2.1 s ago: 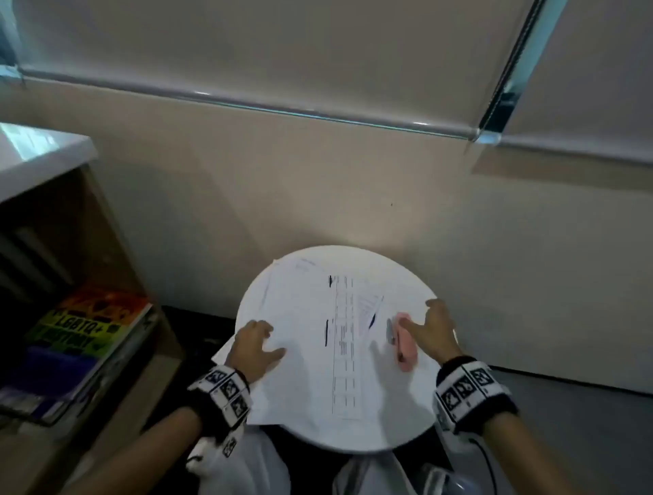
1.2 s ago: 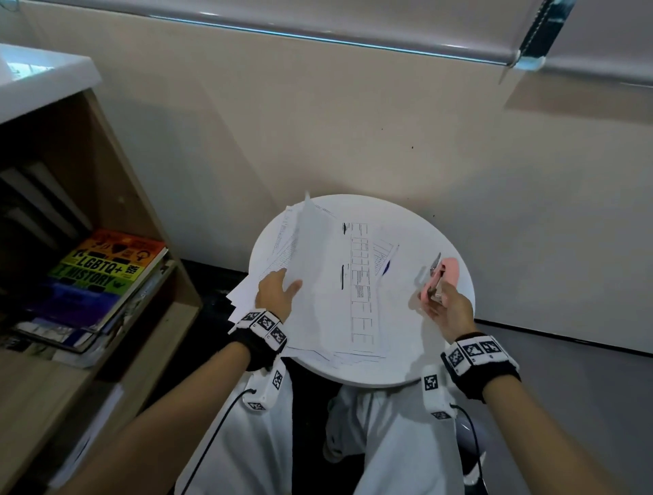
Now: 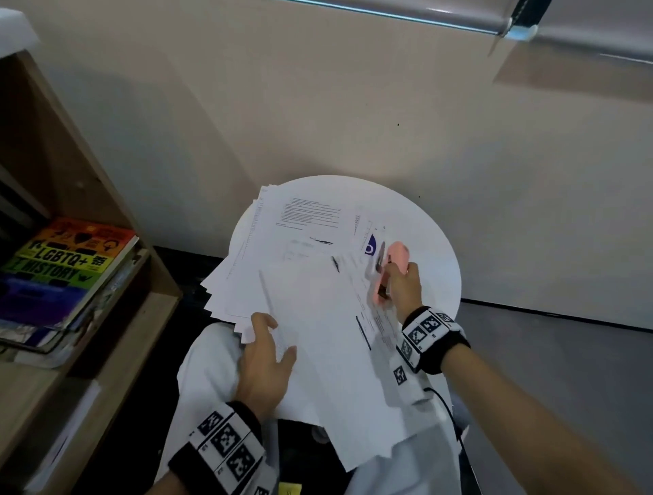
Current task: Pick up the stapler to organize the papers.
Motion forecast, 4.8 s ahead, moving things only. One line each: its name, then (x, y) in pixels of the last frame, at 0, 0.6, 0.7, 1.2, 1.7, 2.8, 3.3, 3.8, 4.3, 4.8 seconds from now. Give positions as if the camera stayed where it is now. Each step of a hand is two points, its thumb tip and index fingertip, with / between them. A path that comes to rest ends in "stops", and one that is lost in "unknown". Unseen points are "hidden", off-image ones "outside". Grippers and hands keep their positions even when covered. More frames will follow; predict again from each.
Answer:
pink stapler: (391, 269) (354, 274) (347, 272) (345, 270) (340, 259) (339, 251) (387, 276) (382, 267) (385, 257) (425, 276)
paper stack with a printed table strip and black marks: (342, 352) (354, 360) stops
left hand: (293, 343)/(276, 327) (323, 310)/(317, 270) (322, 312)/(321, 272) (322, 311)/(325, 272) (325, 321)/(325, 277) (325, 322)/(326, 277) (362, 314)/(366, 277) (361, 315)/(368, 280) (361, 315)/(366, 279) (399, 265)/(400, 266)
right hand: (388, 269)/(391, 267) (348, 279)/(357, 275) (342, 279)/(347, 263) (343, 277)/(351, 256) (335, 262)/(343, 248) (334, 255)/(344, 241) (380, 277)/(391, 269) (374, 271)/(385, 256) (379, 257)/(391, 249) (415, 280)/(428, 258)

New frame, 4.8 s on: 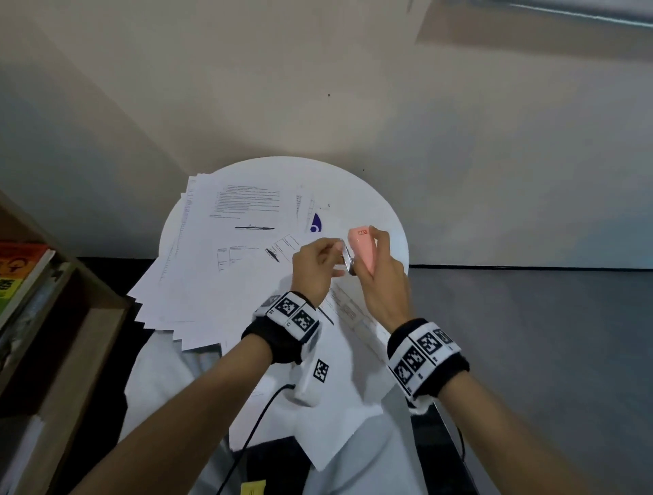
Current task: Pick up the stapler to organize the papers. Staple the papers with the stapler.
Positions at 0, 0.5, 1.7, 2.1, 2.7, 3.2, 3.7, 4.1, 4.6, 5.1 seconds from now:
pink stapler: (362, 250) (484, 329) outside (482, 346) (321, 266) (361, 275) (357, 268) (363, 226) (400, 197) (393, 179)
paper stack with a printed table strip and black marks: (311, 347) (311, 347) (311, 347) (311, 347) (291, 341) (293, 325) (293, 326) (281, 262) (295, 205) (301, 191)
left hand: (337, 242)/(340, 243) (427, 283)/(428, 285) (448, 364)/(445, 373) (406, 285)/(392, 270) (259, 315)/(209, 307) (266, 297)/(232, 277) (255, 275)/(231, 261) (233, 224)/(211, 201) (254, 161)/(204, 120) (235, 133)/(236, 141)
right hand: (356, 255)/(366, 231) (473, 332)/(490, 307) outside/(626, 484) (449, 363)/(463, 362) (313, 298)/(325, 281) (346, 300)/(361, 289) (340, 292)/(349, 283) (334, 248)/(346, 232) (353, 220)/(367, 183) (345, 191)/(366, 169)

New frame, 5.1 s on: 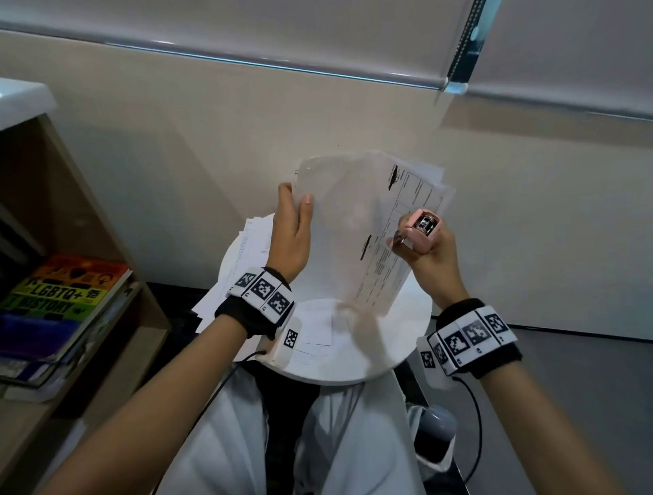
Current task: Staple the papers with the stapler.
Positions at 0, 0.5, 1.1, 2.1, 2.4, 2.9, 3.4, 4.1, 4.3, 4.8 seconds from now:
pink stapler: (420, 231) (448, 207) (439, 199) (448, 195) (448, 193) (444, 191) (442, 190) (443, 186) (436, 184) (455, 196)
paper stack with a printed table strip and black marks: (354, 235) (351, 213) (348, 220) (351, 219) (350, 221) (350, 217) (346, 216) (360, 220) (366, 216) (361, 219)
left hand: (307, 192)/(306, 197) (313, 187)/(304, 178) (328, 192)/(309, 172) (302, 185)/(304, 163) (294, 173)/(308, 181) (307, 177)/(306, 179) (321, 187)/(292, 163) (331, 199)/(327, 189) (364, 243)/(334, 188) (323, 192)/(317, 181)
right hand: (383, 237)/(400, 222) (400, 223)/(417, 203) (399, 219)/(413, 203) (404, 211)/(420, 195) (404, 206)/(420, 193) (401, 205)/(417, 192) (403, 207)/(412, 189) (408, 203)/(418, 188) (404, 203)/(416, 187) (410, 211)/(419, 197)

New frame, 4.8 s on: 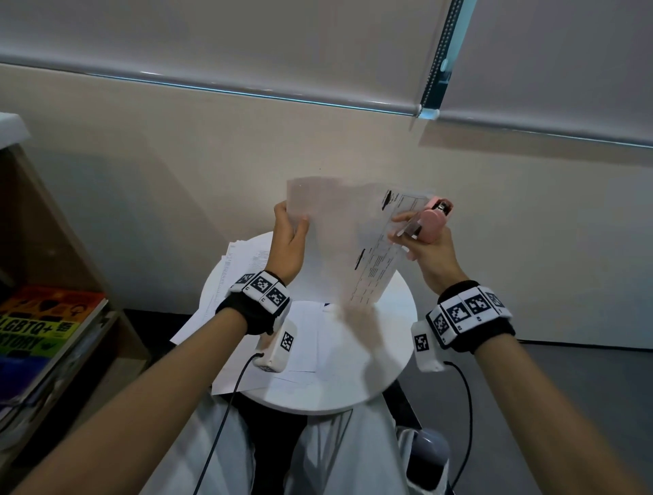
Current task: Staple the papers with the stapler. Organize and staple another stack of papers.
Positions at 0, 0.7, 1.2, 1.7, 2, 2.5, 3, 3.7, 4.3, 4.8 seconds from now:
pink stapler: (432, 219) (432, 213) (468, 156) (356, 125) (332, 137) (379, 125) (395, 274) (385, 288) (364, 332) (361, 330)
paper stack with a printed table strip and black marks: (342, 243) (345, 247) (352, 242) (338, 243) (359, 237) (334, 248) (333, 305) (361, 309) stops
paper stack with a text paragraph and black line: (291, 322) (291, 322) (291, 322) (291, 322) (291, 322) (291, 322) (291, 322) (291, 322) (247, 282) (231, 288)
fanned pile of printed forms: (217, 291) (217, 291) (217, 291) (217, 291) (217, 291) (217, 291) (217, 291) (217, 291) (219, 265) (202, 262)
left hand: (303, 217)/(298, 206) (303, 213)/(301, 210) (309, 218)/(308, 224) (309, 216)/(307, 225) (313, 216)/(309, 225) (293, 229)/(293, 215) (290, 262)/(294, 251) (252, 319)/(210, 303) (223, 297)/(217, 297) (203, 306)/(202, 296)
right hand: (389, 234)/(397, 221) (389, 225)/(399, 214) (422, 157)/(437, 154) (335, 117)/(336, 123) (308, 136)/(310, 148) (355, 124)/(379, 105) (383, 271)/(379, 273) (370, 289)/(383, 299) (355, 334)/(358, 338) (344, 326)/(359, 333)

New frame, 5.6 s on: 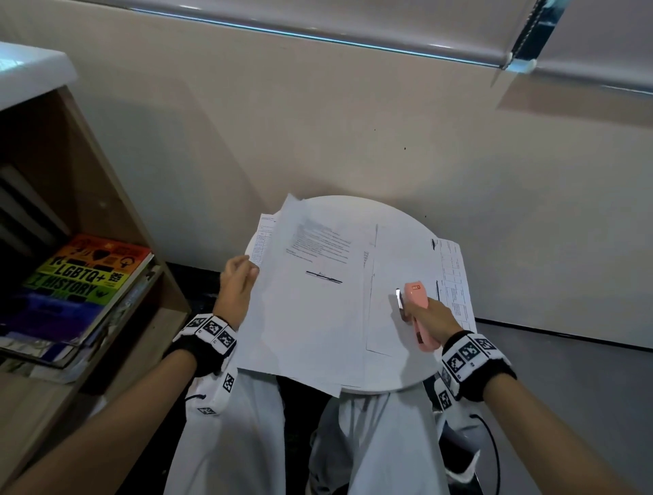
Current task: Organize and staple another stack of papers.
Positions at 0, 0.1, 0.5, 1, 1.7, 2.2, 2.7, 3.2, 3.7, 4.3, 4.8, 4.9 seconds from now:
pink stapler: (420, 314) (421, 315) (423, 315) (429, 309) (334, 284) (323, 278) (315, 264) (356, 274) (366, 270) (364, 266) (357, 258) (359, 257)
paper stack with a text paragraph and black line: (309, 296) (311, 302) (320, 277) (344, 339) (333, 343) (338, 340) stops
fanned pile of printed forms: (261, 245) (273, 253) stops
left hand: (257, 269)/(259, 277) (271, 271)/(267, 288) (280, 271)/(275, 270) (300, 337)/(293, 312) (302, 319)/(296, 274) (301, 324)/(301, 273) (300, 325)/(302, 275) (316, 302)/(302, 267) (328, 313)/(339, 271) (324, 302)/(346, 273) (327, 296)/(348, 272) (325, 297)/(347, 273)
right hand: (408, 308)/(409, 316) (409, 307)/(409, 313) (410, 307)/(409, 314) (416, 303)/(413, 310) (322, 275)/(335, 276) (314, 269)/(326, 266) (311, 266)/(321, 259) (348, 271)/(362, 272) (361, 270)/(374, 271) (360, 267)/(371, 266) (356, 263)/(363, 253) (356, 259)/(366, 256)

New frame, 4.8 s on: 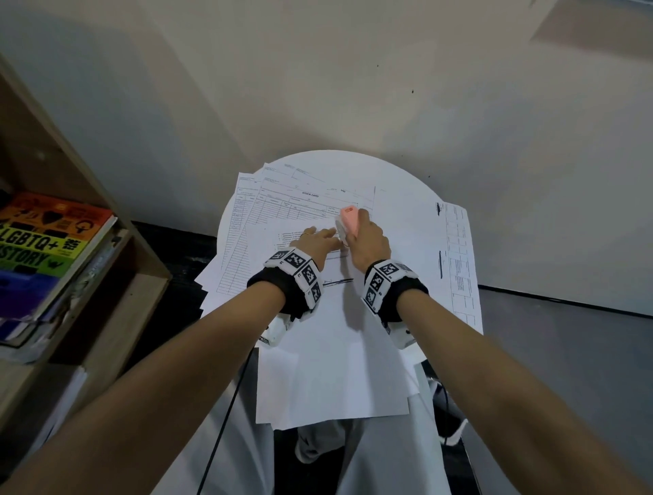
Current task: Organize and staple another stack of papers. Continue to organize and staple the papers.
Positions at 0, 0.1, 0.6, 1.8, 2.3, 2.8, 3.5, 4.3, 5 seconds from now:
pink stapler: (352, 225) (355, 224) (369, 224) outside outside (537, 355) (368, 246) (398, 246) (394, 256)
left hand: (317, 267)/(341, 241) (315, 268)/(340, 241) (339, 236)/(338, 231) (468, 415)/(480, 426) (474, 393)/(478, 404) (516, 299)/(514, 324) (300, 298)/(266, 267) (292, 280)/(258, 264) (293, 276)/(263, 238)
right hand: (350, 231)/(359, 219) (350, 226)/(362, 222) (367, 229)/(374, 216) outside outside (519, 347)/(527, 336) (350, 273)/(363, 264) (383, 265)/(395, 258) (374, 272)/(384, 271)

